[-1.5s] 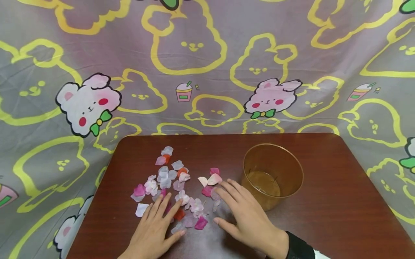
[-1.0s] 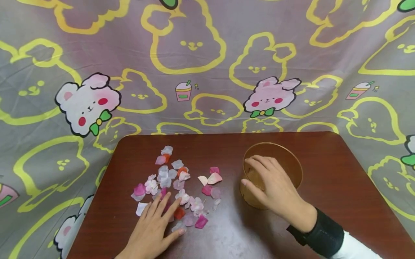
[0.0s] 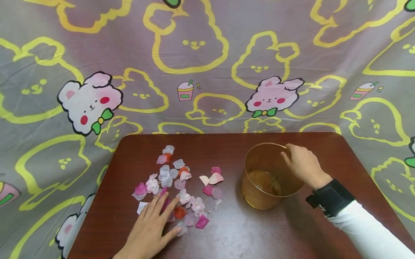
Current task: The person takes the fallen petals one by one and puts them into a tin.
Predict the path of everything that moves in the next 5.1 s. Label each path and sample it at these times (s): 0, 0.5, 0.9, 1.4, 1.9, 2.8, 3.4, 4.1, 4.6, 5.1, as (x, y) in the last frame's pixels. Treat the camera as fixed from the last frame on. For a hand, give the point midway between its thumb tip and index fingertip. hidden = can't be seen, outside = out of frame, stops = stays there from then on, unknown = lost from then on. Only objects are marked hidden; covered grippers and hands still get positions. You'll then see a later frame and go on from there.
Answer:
white petal: (141, 207) (141, 207) (141, 207) (141, 207) (142, 208) (149, 202) (156, 195) (171, 183) (170, 179) (178, 177)
left hand: (174, 210) (162, 207) (150, 210) (143, 209) (135, 206) (143, 201) (148, 192) (164, 185) (169, 177) (172, 175)

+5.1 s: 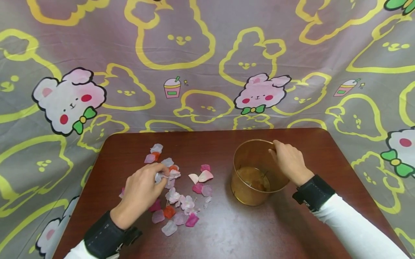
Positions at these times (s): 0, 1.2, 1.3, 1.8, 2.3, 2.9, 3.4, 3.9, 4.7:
white petal: (166, 176) (230, 171) (235, 174) (249, 177) (244, 177) stops
left hand: (160, 174) (215, 170) (219, 171) (240, 171) (241, 176) (214, 170) (191, 178) (170, 187) (152, 204)

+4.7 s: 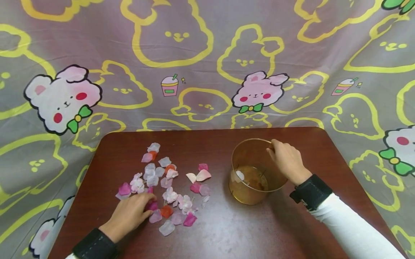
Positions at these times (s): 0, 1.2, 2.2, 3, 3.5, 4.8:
magenta petal: (153, 205) hidden (204, 167) (247, 170) (250, 184) (243, 182)
left hand: (149, 204) (155, 185) (195, 170) (234, 170) (240, 181) (170, 190)

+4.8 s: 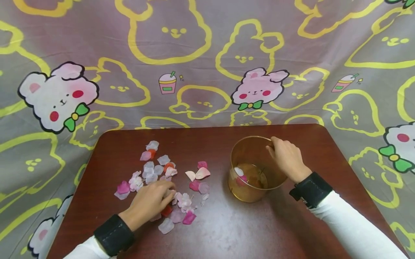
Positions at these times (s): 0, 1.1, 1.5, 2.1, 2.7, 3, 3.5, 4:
pale pink petal: hidden (155, 212) (176, 201) (208, 183) hidden hidden hidden hidden
left hand: (169, 189) (151, 212) (159, 198) (201, 184) (234, 168) (237, 172) (241, 171) (226, 169)

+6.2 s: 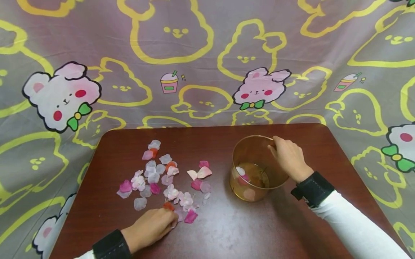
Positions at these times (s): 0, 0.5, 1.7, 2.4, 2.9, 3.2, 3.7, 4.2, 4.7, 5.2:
translucent white petal: (173, 224) (195, 208) (250, 167) (237, 174) stops
bright pink petal: (125, 186) (125, 186) (125, 186) (125, 186) (125, 186) (125, 186) (125, 186) (125, 188) (128, 174) (166, 161)
pale lilac petal: (123, 193) (123, 193) (123, 193) (123, 193) (123, 193) (123, 193) (123, 193) (124, 195) (126, 184) hidden
left hand: (168, 223) (187, 207) (239, 168) (225, 160) (179, 157) (153, 161) (124, 178) (119, 185) (122, 171) (158, 158)

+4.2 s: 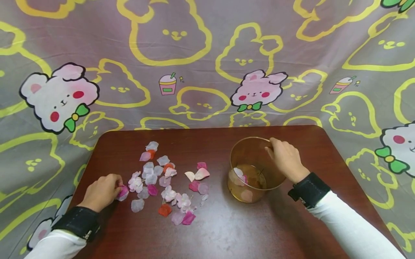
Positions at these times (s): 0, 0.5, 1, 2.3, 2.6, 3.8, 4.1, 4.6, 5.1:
bright pink petal: (123, 190) (126, 176) (164, 163) hidden (234, 186) stops
pale lilac petal: (122, 196) (124, 186) hidden (124, 185) (124, 185) (124, 185) (125, 184) (124, 179) (136, 165)
left hand: (117, 186) (119, 172) (156, 159) (237, 173) (216, 157) (126, 169) (121, 181) (118, 176) (129, 162)

